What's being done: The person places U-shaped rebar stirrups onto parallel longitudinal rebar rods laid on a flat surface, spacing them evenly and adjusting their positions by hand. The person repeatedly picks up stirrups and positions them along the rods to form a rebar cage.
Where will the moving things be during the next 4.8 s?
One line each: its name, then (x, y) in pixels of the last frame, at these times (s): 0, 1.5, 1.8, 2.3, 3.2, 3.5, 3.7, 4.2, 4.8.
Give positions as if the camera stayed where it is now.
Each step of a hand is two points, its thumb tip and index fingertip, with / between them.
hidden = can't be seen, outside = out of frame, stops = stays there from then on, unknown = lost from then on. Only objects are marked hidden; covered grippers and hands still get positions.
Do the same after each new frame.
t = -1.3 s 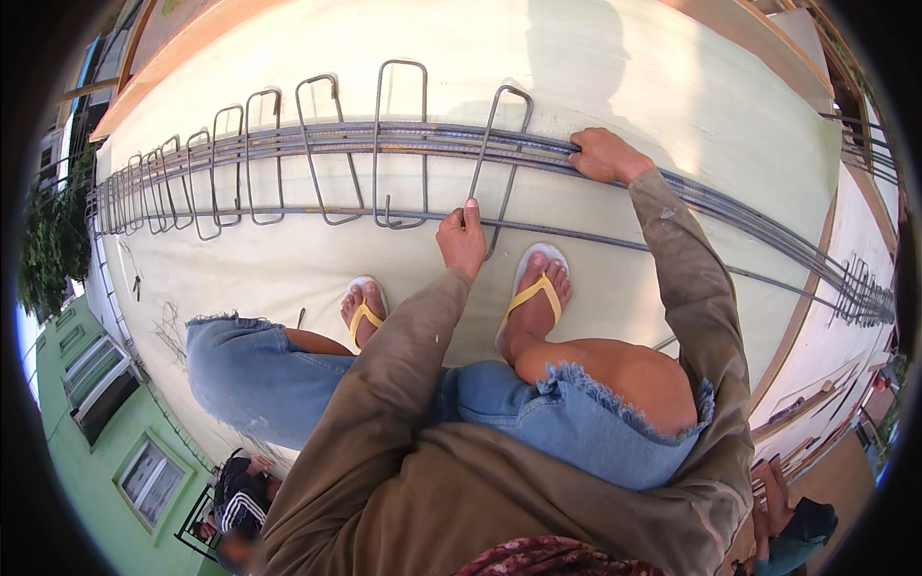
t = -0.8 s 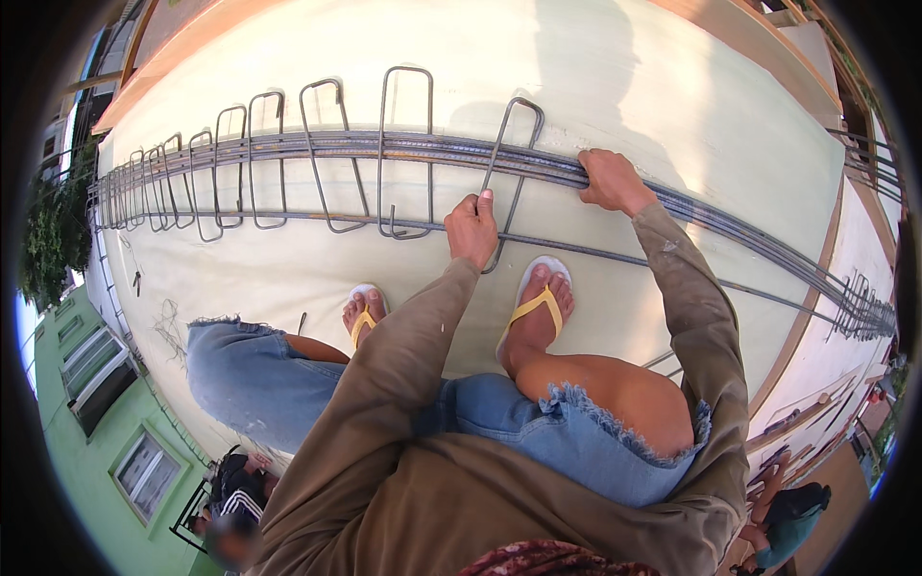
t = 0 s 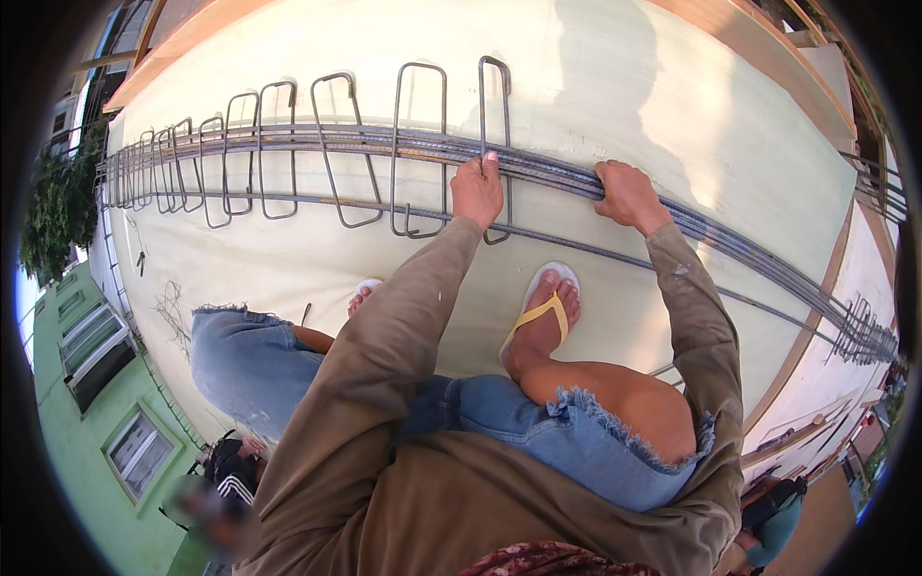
rectangular rebar stirrup: hidden (650, 376) (647, 377) (660, 287) (553, 214) (553, 227) (552, 242) (624, 175) (601, 93)
bundle of long rebar rods: (504, 160) (638, 196) stops
left hand: (495, 153)/(491, 181) (449, 164)/(448, 195) (456, 162)/(441, 164) (567, 207)/(561, 200) (505, 125)/(516, 155) (514, 134)/(522, 159) (535, 159)/(526, 154) (595, 48)/(592, 39) outside
right hand: (602, 199)/(604, 180) (613, 375)/(621, 382) (628, 373)/(633, 377) (639, 311)/(638, 307) (597, 234)/(607, 222) (590, 253)/(579, 254) (598, 278)/(594, 278) (656, 230)/(647, 239) (674, 145)/(662, 194)

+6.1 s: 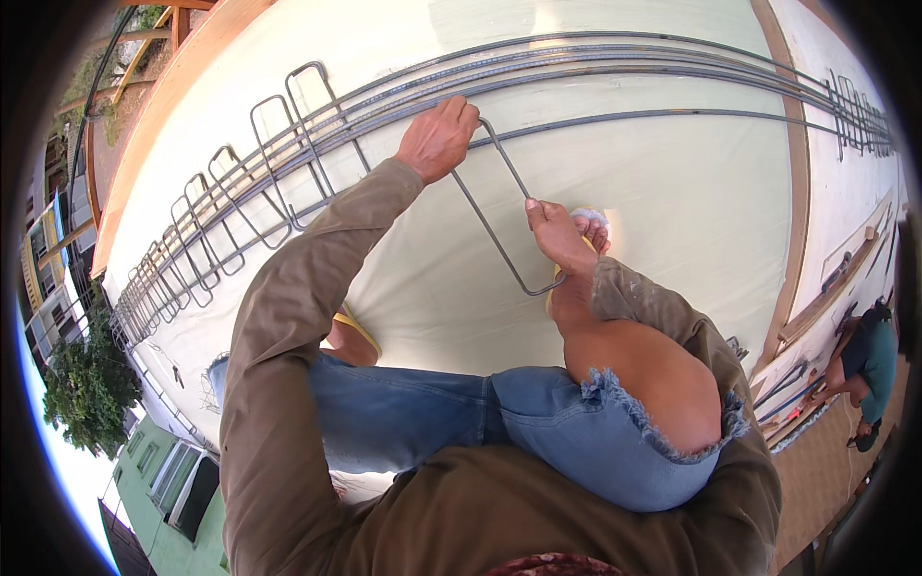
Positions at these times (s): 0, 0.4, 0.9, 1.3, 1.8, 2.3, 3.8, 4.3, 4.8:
rectangular rebar stirrup: (504, 204) (491, 239) (494, 228) (485, 205) (477, 199) (474, 200) (466, 174) stops
single long rebar rod: (497, 137) (497, 137) (497, 137) (473, 117) (448, 119) stops
left hand: (476, 123)/(467, 117) (452, 169)/(444, 166) (474, 151)/(467, 146) (464, 126)/(460, 123) (457, 124)/(453, 120) (420, 137)/(403, 139) (435, 160)/(444, 176) (434, 152)/(441, 169) (487, 193)/(476, 186)
right hand: (529, 200)/(533, 226) (509, 235)/(518, 260) (514, 220)/(519, 243) (507, 197)/(510, 222) (503, 195)/(504, 220) (498, 193)/(497, 218) (485, 171)/(486, 194) (482, 167)/(484, 189) (483, 171)/(486, 199)

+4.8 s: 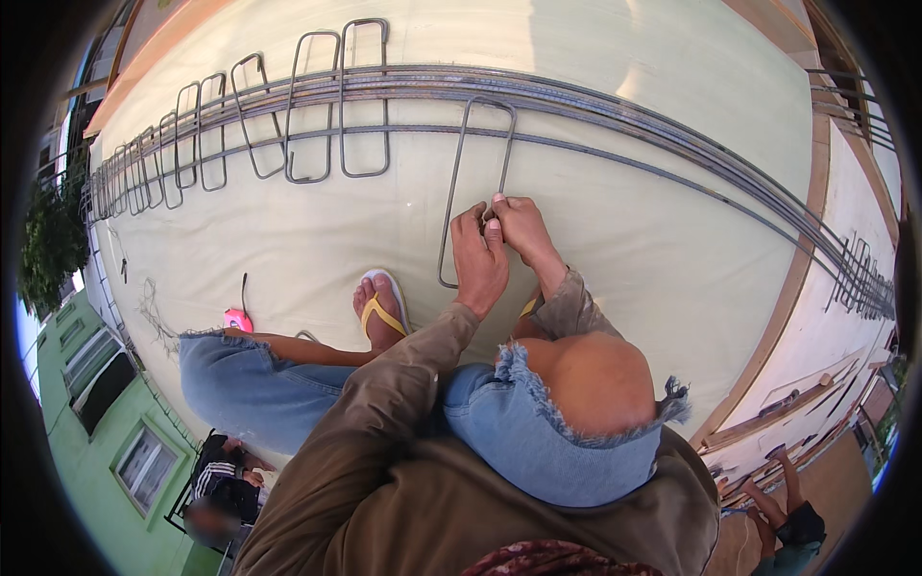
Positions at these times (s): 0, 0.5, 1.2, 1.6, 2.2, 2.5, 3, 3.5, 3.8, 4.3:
single long rebar rod: (487, 132) (487, 132) (487, 132) (487, 132) (487, 132) (487, 132) (487, 132) (487, 132) (487, 132) (494, 170)
left hand: (496, 223)/(487, 209) (492, 225)/(485, 246) (502, 224)/(497, 245) (514, 223)/(513, 245) (514, 222)/(509, 241) (513, 222)/(508, 239) (517, 218)/(514, 239) (516, 218)/(512, 236) stops
right hand: (499, 196)/(489, 223) (533, 177)/(544, 193) (571, 119)/(593, 100) (569, 118)/(593, 103) (581, 122)/(591, 102) (595, 126)/(595, 107) (596, 129)/(595, 111) (590, 124)/(593, 108) (583, 100)/(590, 85) (548, 183)/(554, 179)

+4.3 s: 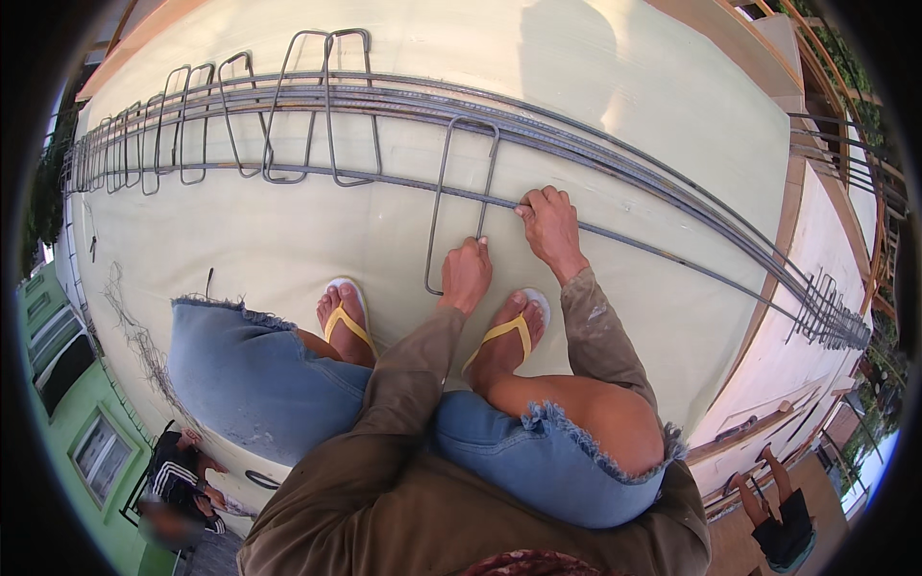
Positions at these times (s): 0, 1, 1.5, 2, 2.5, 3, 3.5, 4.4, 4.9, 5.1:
left hand: (484, 239)/(477, 255) (487, 237)/(479, 254) (487, 239)/(480, 255) (486, 236)/(478, 253) (488, 235)/(481, 249) (488, 234)/(481, 249) (488, 232)/(480, 250) (443, 226)/(440, 188) (439, 226)/(437, 187) (445, 216)/(439, 183)
right hand: (518, 212)/(525, 208) (547, 183)/(547, 183) (529, 152)/(543, 141) (539, 147)/(548, 146) (545, 139)/(550, 137) (538, 144)/(543, 142) (533, 147)/(543, 145) (545, 132)/(549, 128) (532, 151)/(541, 143) (541, 124)/(548, 122)

